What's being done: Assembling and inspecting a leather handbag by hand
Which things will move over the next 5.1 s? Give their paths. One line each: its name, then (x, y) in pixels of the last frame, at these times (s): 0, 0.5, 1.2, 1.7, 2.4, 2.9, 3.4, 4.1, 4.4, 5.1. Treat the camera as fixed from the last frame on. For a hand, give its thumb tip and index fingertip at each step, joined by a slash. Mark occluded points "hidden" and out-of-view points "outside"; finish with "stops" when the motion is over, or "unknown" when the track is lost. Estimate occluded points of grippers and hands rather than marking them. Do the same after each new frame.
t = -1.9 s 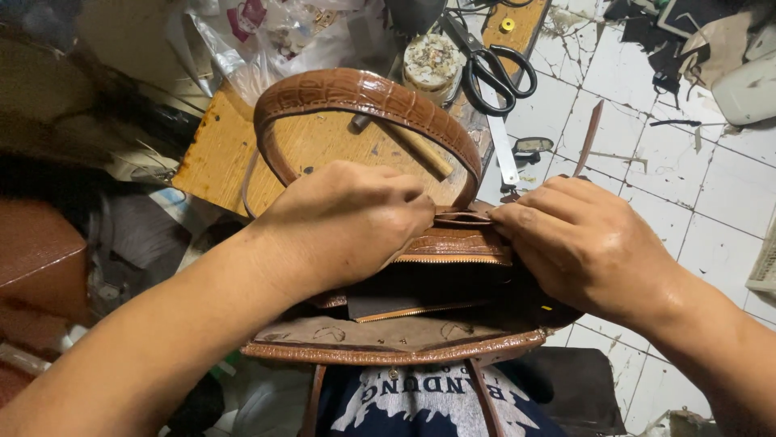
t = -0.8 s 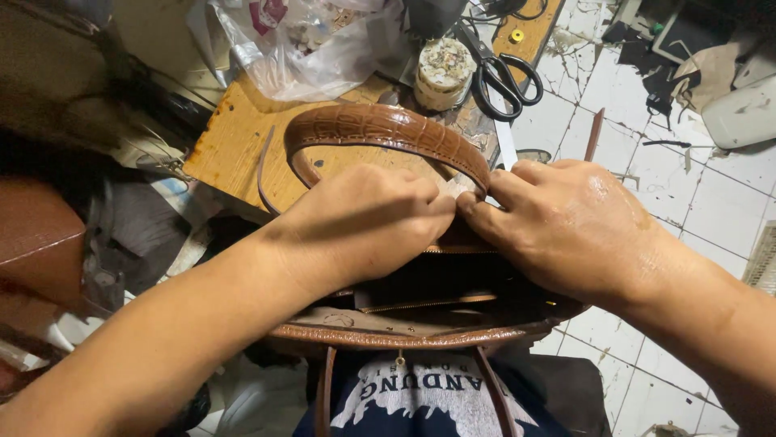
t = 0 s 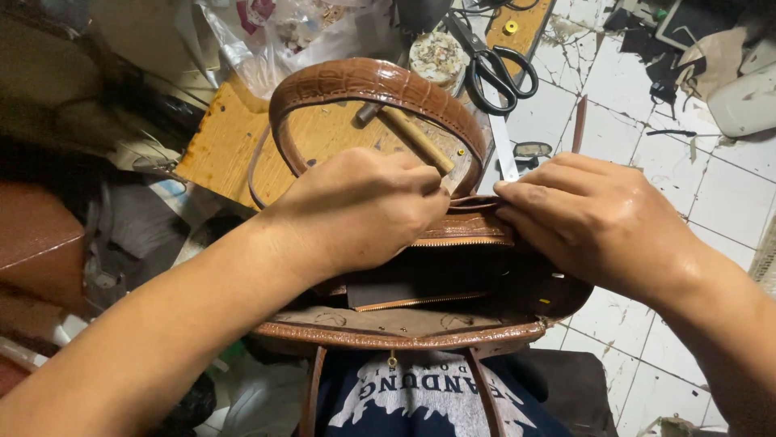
brown leather handbag: (418, 265) (418, 262) (427, 260) (427, 261) (429, 260) (425, 259) (414, 259) (420, 259) (409, 259) (390, 265)
left hand: (417, 202)/(421, 211) (416, 189)/(421, 194) (442, 189)/(436, 192) (466, 202)/(445, 205) (448, 206)/(429, 204) (406, 200)/(415, 198) (384, 197)/(389, 199) (393, 201)/(398, 202) (295, 244)/(287, 246) (270, 236)/(281, 213)
right hand: (501, 211)/(498, 191) (501, 200)/(502, 199) (501, 202)/(502, 204) (494, 205)/(494, 190) (472, 204)/(500, 213) (464, 202)/(476, 204) (468, 206)/(447, 186) (500, 200)/(491, 193) (472, 221)/(459, 202) (456, 207)/(458, 200)

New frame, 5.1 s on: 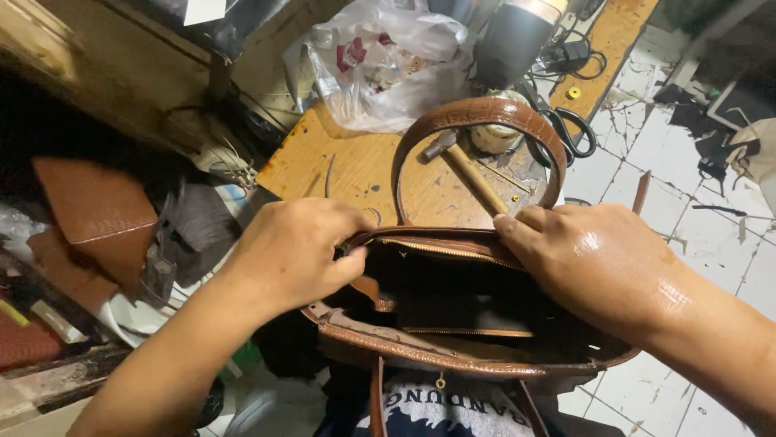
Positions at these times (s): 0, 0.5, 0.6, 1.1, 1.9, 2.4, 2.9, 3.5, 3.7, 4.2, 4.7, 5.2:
brown leather handbag: (461, 291) (466, 294) (466, 295) (468, 296) (485, 297) (492, 297) (490, 291) (449, 326) (458, 335) (412, 368) (467, 264) (483, 274)
left hand: (360, 248)/(370, 230) (368, 249)/(364, 228) (366, 253)/(361, 230) (364, 253)/(365, 244) (474, 248)/(469, 254) (485, 252)/(484, 251) (520, 228)/(482, 231) (467, 273)/(443, 270) (429, 321)/(365, 273) (343, 336)/(343, 313) (515, 347)/(566, 309) (428, 288)/(494, 262)
right hand: (527, 248)/(529, 242) (527, 251)/(535, 250) (524, 250)/(534, 248) (520, 255)/(534, 254) (526, 255)/(534, 255) (682, 269)/(653, 245) (638, 300)/(625, 286) outside outside/(564, 415) (631, 262)/(622, 229) (536, 82)/(562, 78) (640, 304)/(662, 248)

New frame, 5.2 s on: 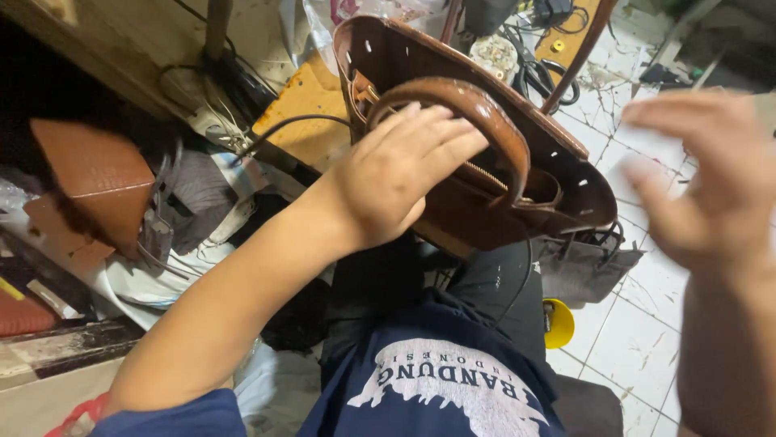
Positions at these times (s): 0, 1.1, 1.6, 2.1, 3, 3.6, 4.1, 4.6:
brown leather handbag: (467, 152) (483, 159) (466, 159) (421, 120) (443, 119) stops
left hand: (417, 173)/(476, 135) (360, 104)/(349, 57) (321, 115)/(326, 90) (307, 125)/(303, 91) (314, 114)/(323, 91) (333, 121)/(329, 105) (337, 117)/(333, 121) (335, 107)/(325, 108)
right hand: (609, 171)/(627, 116) (587, 218)/(644, 150) (571, 186)/(564, 176) (491, 123)/(458, 109) (424, 123)/(419, 111) (417, 116)/(387, 110) (369, 124)/(363, 112) (423, 124)/(406, 121)

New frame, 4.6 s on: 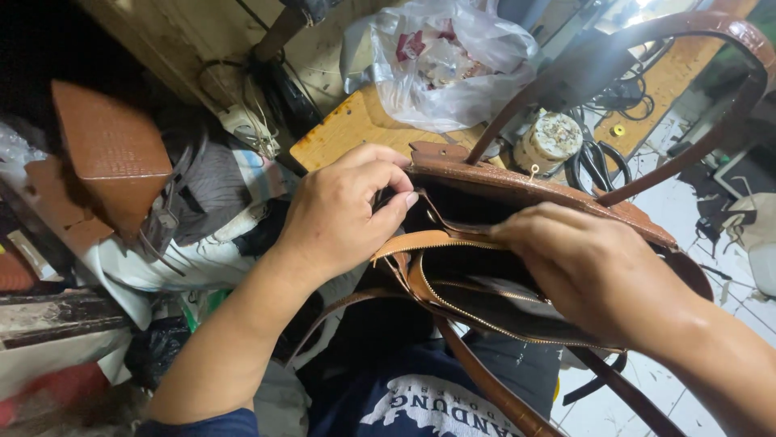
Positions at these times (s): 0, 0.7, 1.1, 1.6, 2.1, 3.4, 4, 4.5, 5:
brown leather handbag: (533, 255) (530, 253) (533, 254) (533, 254) (536, 256) (546, 264) stops
left hand: (410, 195)/(400, 195) (396, 192)/(395, 191) (401, 198)/(401, 195) (401, 183)/(410, 175) (403, 183)/(410, 181) (381, 212)/(399, 202) (417, 202)/(402, 207) (417, 212)/(407, 215) (419, 213)/(408, 218)
right hand: (513, 252)/(490, 238) (469, 210)/(456, 202) (436, 223)/(449, 209) (446, 211)/(449, 215) (452, 201)/(458, 213) (470, 197)/(470, 192) (464, 196)/(457, 187) (457, 185)/(451, 178) (455, 181)/(455, 177)

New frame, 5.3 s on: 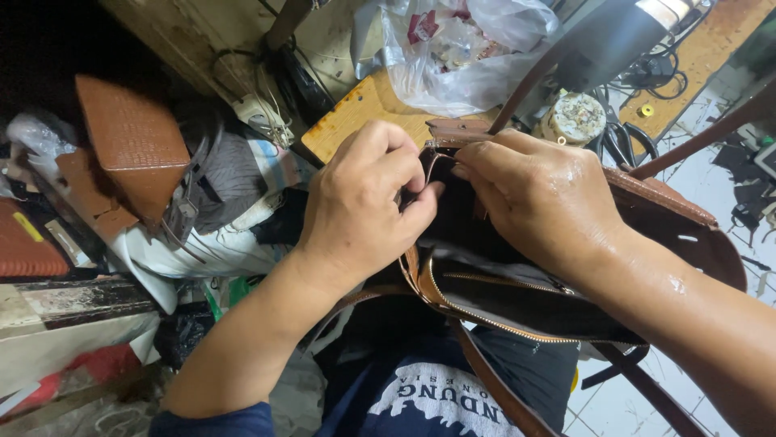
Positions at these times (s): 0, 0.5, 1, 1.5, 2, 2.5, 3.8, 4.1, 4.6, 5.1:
brown leather handbag: (565, 245) (562, 244) (560, 242) (553, 235) (552, 235) (550, 231) (545, 228) (536, 230) (529, 226) (546, 226)
left hand: (432, 183)/(405, 193) (419, 181)/(430, 142) (422, 174)/(428, 146) (399, 153)/(426, 144) (396, 161)/(422, 144) (409, 169)/(422, 144) (414, 155)/(419, 147) (413, 151)/(419, 144) (413, 148)/(417, 141) (562, 242)/(604, 187)
right hand: (468, 165)/(465, 160) (473, 167)/(464, 170) (464, 158)/(472, 175) (457, 153)/(475, 176) (459, 156)/(473, 183) (451, 155)/(468, 176) (455, 221)/(493, 163) (517, 221)/(546, 166) (589, 225)/(610, 233) (632, 213)/(643, 229)

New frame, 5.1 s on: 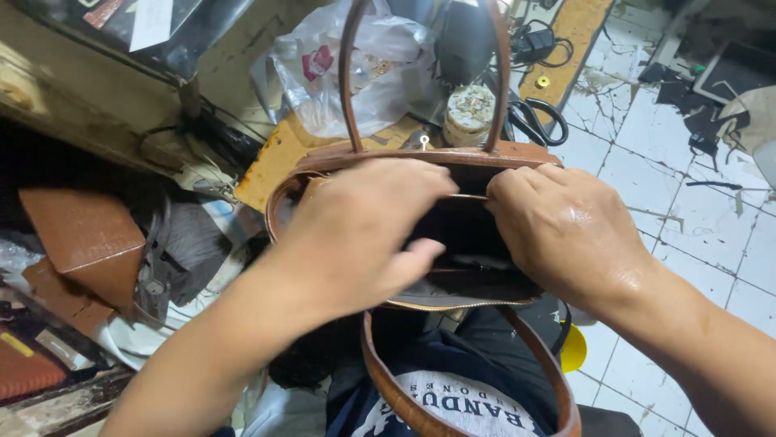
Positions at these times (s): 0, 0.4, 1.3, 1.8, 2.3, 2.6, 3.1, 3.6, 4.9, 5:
brown leather handbag: (418, 231) (438, 230) (440, 229) (433, 228) (424, 237) (423, 236) (423, 236) (424, 238) (434, 241) (435, 241)
left hand: (430, 244)/(444, 187) (471, 215)/(491, 211) (530, 237)/(546, 232) (511, 235)/(535, 242) (539, 204)/(535, 190) (540, 177)/(541, 186) (551, 168)/(545, 174) (548, 193)/(549, 193) (539, 228)/(548, 213) (543, 221)/(546, 205)
right hand: (497, 197)/(511, 209) (596, 218)/(598, 182) (577, 232)/(576, 209) (565, 229)/(562, 208) (562, 224)/(578, 232) (569, 231)/(565, 255) (556, 229)/(554, 257) (589, 228)/(568, 216) (568, 242)/(576, 227) (568, 234)/(581, 235)

